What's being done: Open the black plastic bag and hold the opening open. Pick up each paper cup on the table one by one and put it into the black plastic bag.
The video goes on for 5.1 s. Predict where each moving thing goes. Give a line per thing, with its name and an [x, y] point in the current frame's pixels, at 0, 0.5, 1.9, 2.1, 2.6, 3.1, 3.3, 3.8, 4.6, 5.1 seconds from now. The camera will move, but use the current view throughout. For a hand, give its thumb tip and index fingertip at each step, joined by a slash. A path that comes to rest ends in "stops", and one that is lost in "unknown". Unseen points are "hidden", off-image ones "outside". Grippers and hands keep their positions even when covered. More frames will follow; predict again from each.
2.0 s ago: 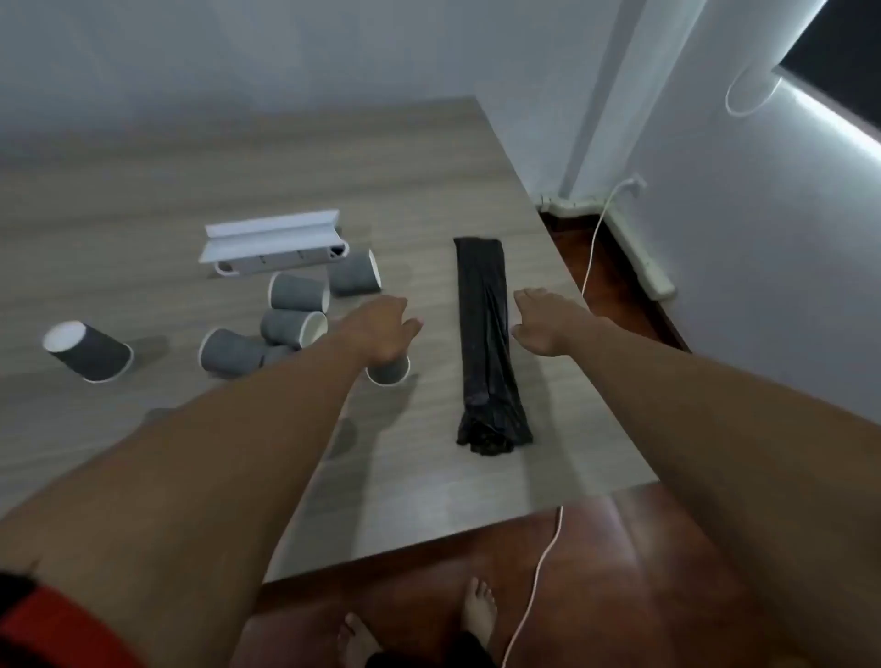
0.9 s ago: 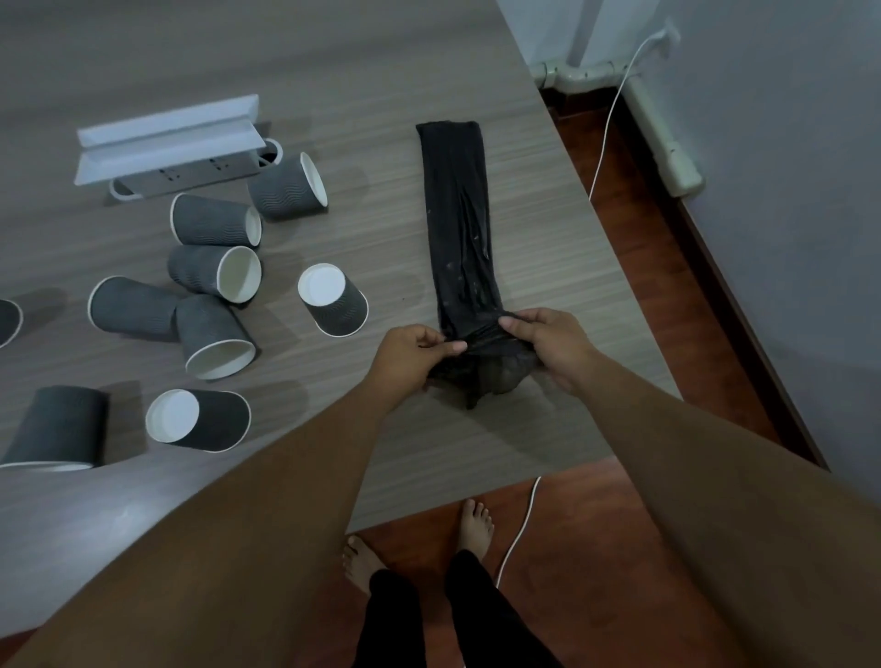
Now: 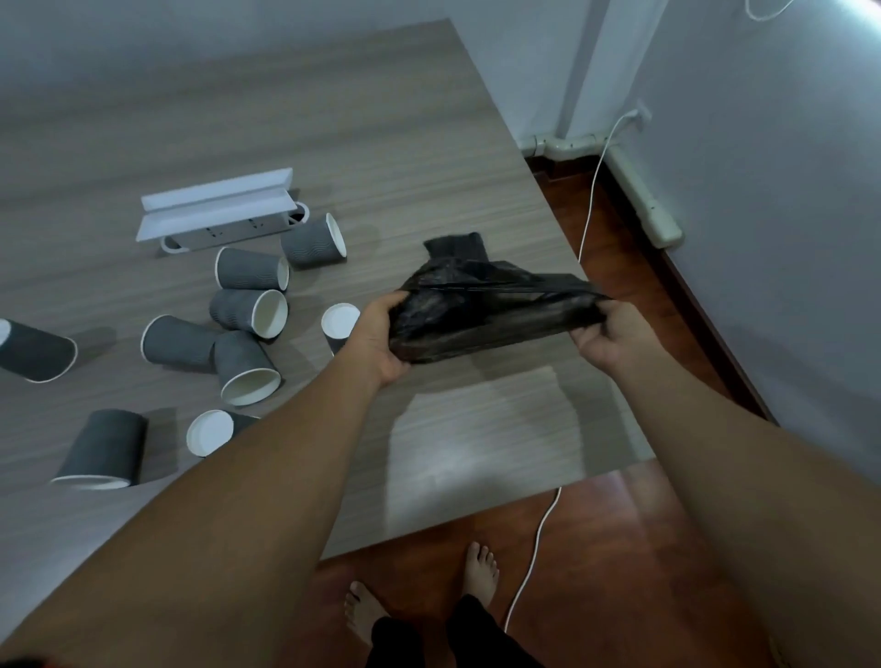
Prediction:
black plastic bag: [482, 306] [502, 323] [226, 537] [76, 622] outside outside outside outside outside outside
gray ribbed paper cup: [103, 450] [103, 450] [103, 450] [103, 450] [103, 450] [103, 450] [103, 450] [103, 450] outside [7, 498]
left hand: [417, 300]/[435, 302] [404, 261]/[425, 287] outside/[40, 526] outside outside outside outside outside outside outside
right hand: [581, 306]/[579, 293] [631, 290]/[595, 292] [344, 423]/[329, 438] [180, 570]/[231, 535] [67, 483]/[115, 496] outside/[32, 482] [74, 419]/[105, 430] [36, 467]/[107, 448] outside outside/[45, 475]

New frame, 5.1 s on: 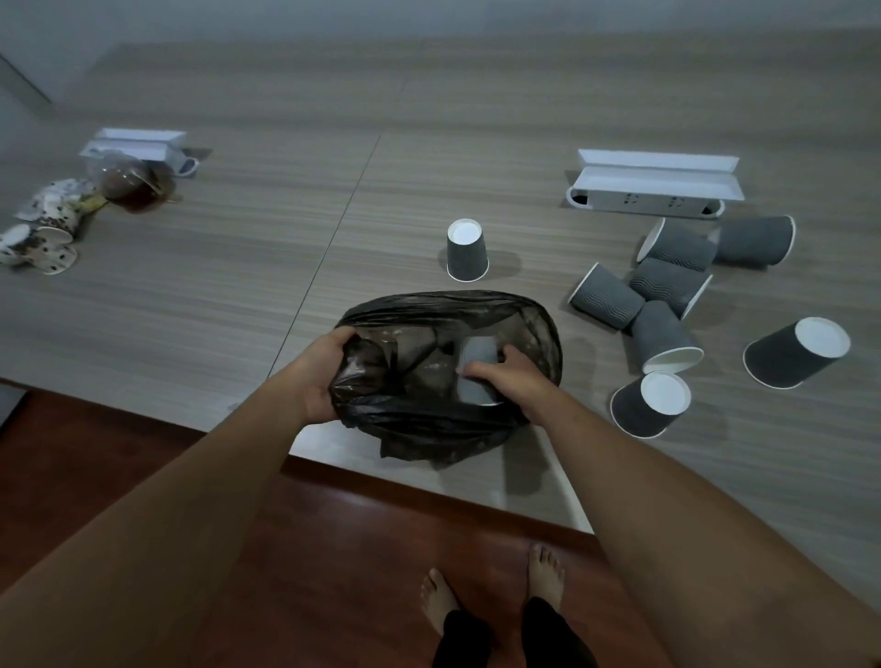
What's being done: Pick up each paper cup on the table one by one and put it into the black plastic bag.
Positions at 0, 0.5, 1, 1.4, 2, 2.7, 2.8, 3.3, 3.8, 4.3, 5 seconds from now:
black plastic bag: [443, 375] [435, 359] [434, 360] [437, 359] [429, 357] [445, 340] [458, 336] [510, 348] [500, 353] [496, 358] [511, 367]
gray ribbed paper cup: [478, 369] [466, 351] [465, 341] [461, 343] [470, 343] [482, 343] [491, 346] [541, 352] [533, 356] [552, 361] [577, 369]
gray ribbed paper cup: [467, 251] [467, 251] [467, 251] [464, 251] [425, 355] [438, 352] [446, 352] [479, 354] [478, 362] [470, 366] [484, 373]
gray ribbed paper cup: [650, 405] [650, 405] [650, 405] [650, 405] [650, 405] [650, 405] [650, 405] [642, 404] [665, 366] [508, 382] [532, 388]
left hand: [363, 332]/[388, 354] [367, 327]/[384, 340] [370, 323]/[383, 344] [354, 323]/[370, 342] [335, 313]/[361, 325] [340, 318]/[376, 324] [359, 310]/[395, 317] [432, 296]/[456, 312] [426, 308]/[450, 324] [412, 307]/[441, 320] [423, 307]/[452, 322]
right hand: [460, 379]/[482, 361] [486, 307]/[497, 327] [457, 253]/[453, 204] [461, 238]/[479, 216] [413, 356]/[425, 330] [554, 289]/[548, 311] [559, 293]/[560, 315] [631, 423]/[651, 367] [654, 347]/[694, 318] [480, 360]/[514, 338] [641, 352]/[682, 341]

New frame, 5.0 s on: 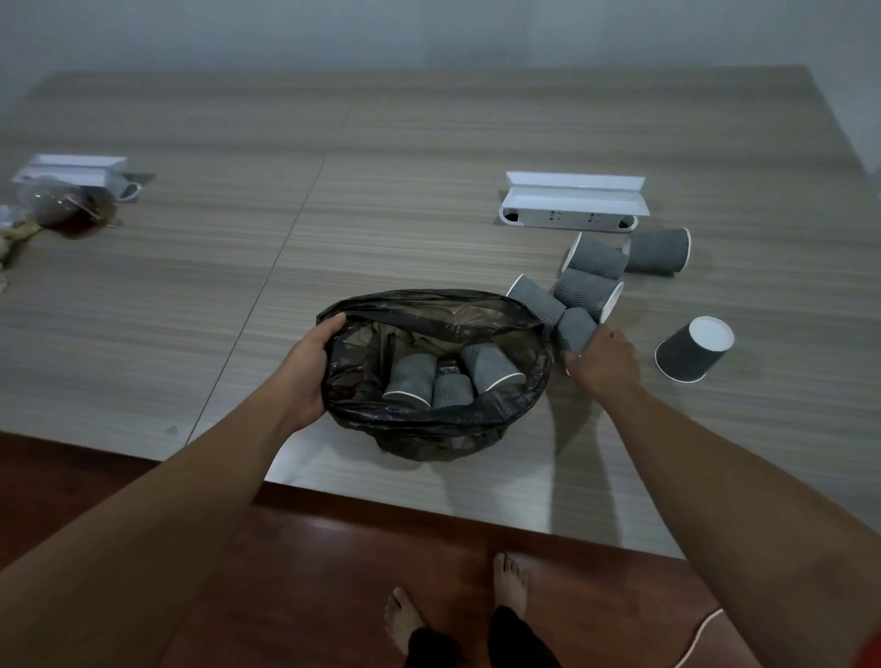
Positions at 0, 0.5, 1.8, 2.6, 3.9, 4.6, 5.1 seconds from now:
black plastic bag: [435, 372] [427, 370] [451, 362] [446, 357] [452, 356] [442, 355] [478, 326]
gray ribbed paper cup: [491, 369] hidden [523, 363] hidden [503, 347] [501, 346] hidden
gray ribbed paper cup: [453, 390] hidden [496, 366] hidden [495, 359] hidden hidden
gray ribbed paper cup: [578, 332] [450, 351] [448, 369] hidden hidden hidden hidden
gray ribbed paper cup: [535, 299] [535, 299] [525, 290] [439, 385] [436, 361] hidden hidden
gray ribbed paper cup: [588, 293] [588, 293] [588, 293] [588, 293] [565, 308] [447, 351] [497, 325]
left hand: [348, 318]/[378, 332] [339, 318]/[364, 329] [358, 304]/[380, 321] [354, 297]/[377, 317] [372, 292]/[387, 306] [358, 282]/[377, 297] [400, 258]/[419, 273]
right hand: [562, 354]/[598, 342] [455, 352]/[458, 354] [539, 289]/[546, 278] [428, 339]/[434, 351] [559, 322]/[590, 297] [532, 340]/[543, 341] [539, 320]/[555, 336]

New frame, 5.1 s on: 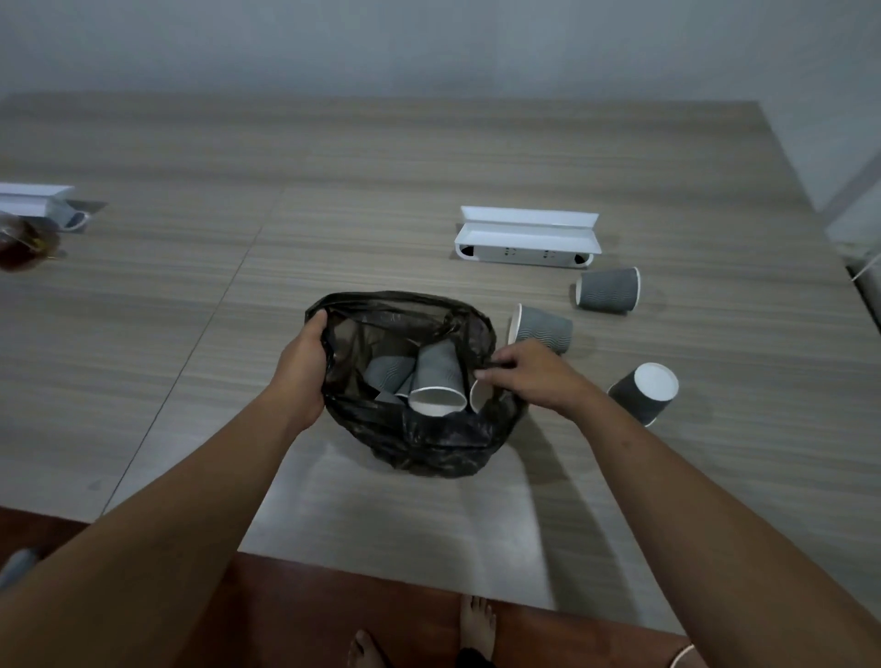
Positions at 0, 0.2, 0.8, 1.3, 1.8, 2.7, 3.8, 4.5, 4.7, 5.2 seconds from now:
black plastic bag: [416, 381] [433, 377] [429, 379] [436, 379] [425, 384] [476, 385] [475, 388] [496, 380] [499, 376] [501, 390]
gray ribbed paper cup: [438, 377] [457, 364] [461, 349] [461, 357] [462, 365] [544, 375] hidden hidden hidden hidden
gray ribbed paper cup: [540, 329] [540, 329] [541, 280] [399, 348] [387, 364] [450, 365] [413, 369] [458, 347] [462, 338] [468, 343]
gray ribbed paper cup: [644, 393] [644, 393] [644, 393] [644, 393] [644, 393] [647, 352] hidden hidden hidden hidden
gray ribbed paper cup: [607, 289] [607, 289] [607, 289] [607, 289] [607, 289] [607, 289] [607, 289] [606, 294] [614, 298] [495, 342]
left hand: [332, 311]/[355, 324] [334, 306]/[354, 320] [339, 315]/[358, 327] [339, 301]/[360, 317] [339, 309]/[360, 322] [387, 306]/[410, 326] [378, 309]/[404, 320] [384, 309]/[406, 328] [389, 306]/[414, 322] [399, 290]/[414, 311]
right hand: [480, 374]/[497, 391] [551, 307]/[535, 311] [525, 311]/[551, 305] [418, 343]/[430, 329] [537, 341]/[533, 346] [635, 337]/[655, 328] [604, 344]/[598, 358] [596, 314]/[605, 279] [617, 307]/[623, 282] [493, 343]/[491, 314]

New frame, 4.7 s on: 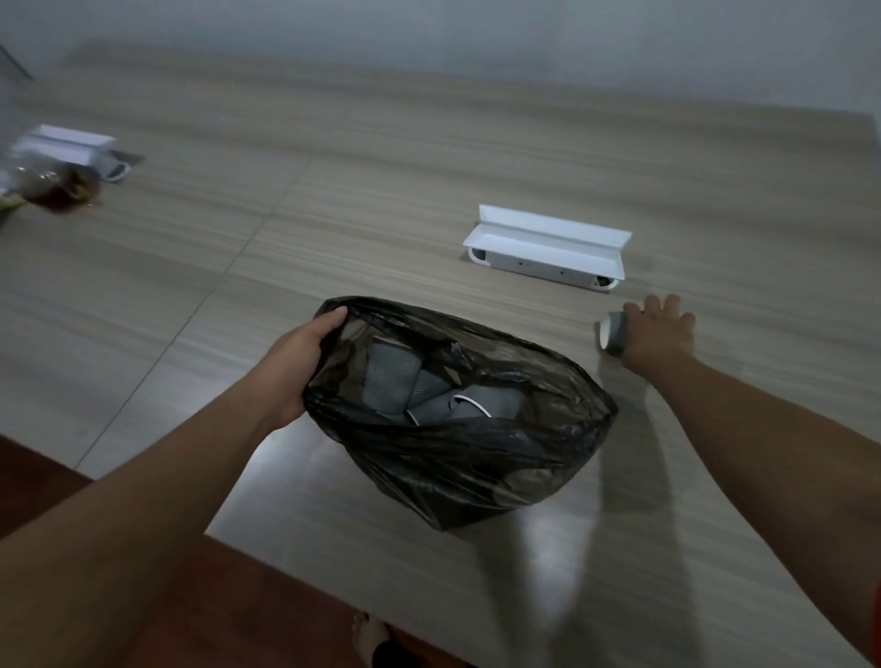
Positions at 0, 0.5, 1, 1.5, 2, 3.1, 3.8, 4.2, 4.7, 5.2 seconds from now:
black plastic bag: [454, 410] [452, 428] [437, 421] [446, 411] [855, 659] hidden hidden hidden hidden hidden
gray ribbed paper cup: [391, 376] [390, 375] [364, 374] hidden hidden hidden hidden hidden hidden hidden
gray ribbed paper cup: [626, 333] [448, 377] [403, 382] [400, 375] [758, 560] hidden hidden hidden hidden hidden
left hand: [348, 314]/[367, 338] [357, 301]/[368, 327] [347, 308]/[371, 327] [373, 295]/[394, 315] [847, 445]/[849, 475] unknown
right hand: [627, 345]/[641, 317] [440, 379]/[455, 342] [500, 343]/[537, 325] [599, 401]/[593, 403] outside unknown

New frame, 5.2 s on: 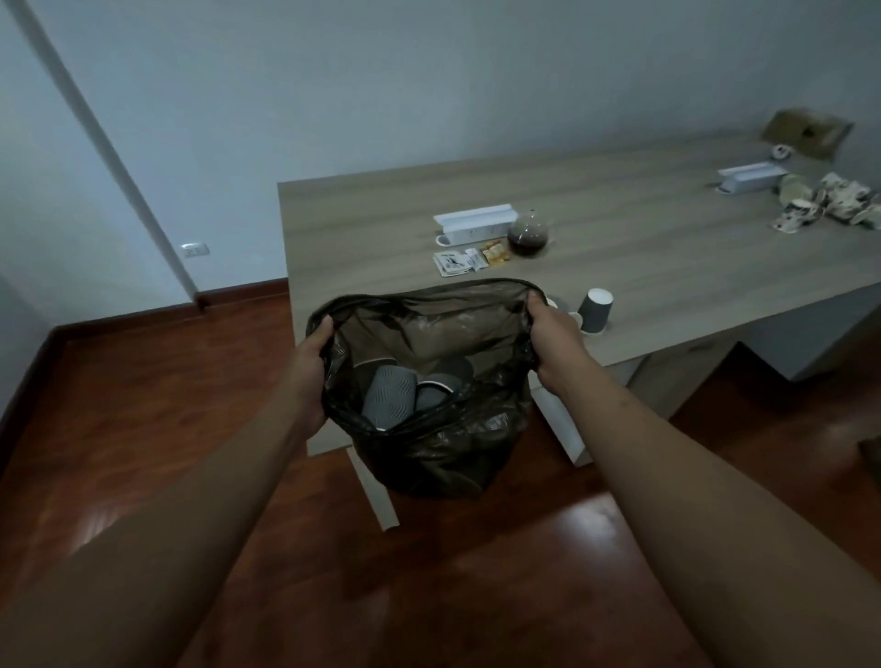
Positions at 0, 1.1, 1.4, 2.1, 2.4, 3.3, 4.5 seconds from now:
black plastic bag: [427, 383] [489, 317] [487, 319] [480, 319] [482, 316] [471, 320] [489, 297]
gray ribbed paper cup: [390, 397] [471, 318] [469, 320] [463, 321] [464, 317] [460, 327] [485, 296]
gray ribbed paper cup: [552, 304] [552, 304] [537, 315] [531, 294] [499, 267] [448, 309] [479, 283]
gray ribbed paper cup: [573, 320] [573, 320] [573, 320] [573, 320] [573, 320] [573, 320] [549, 310]
left hand: [339, 315]/[378, 328] [420, 265]/[445, 270] [421, 262]/[434, 274] [418, 258]/[426, 270] [421, 251]/[428, 265] [414, 252]/[425, 258] [442, 249]/[452, 259]
right hand: [526, 284]/[511, 301] [560, 303]/[542, 280] [545, 327]/[530, 296] [533, 293]/[542, 264] [515, 256]/[509, 258] [518, 313]/[523, 314] [539, 306]/[557, 294]

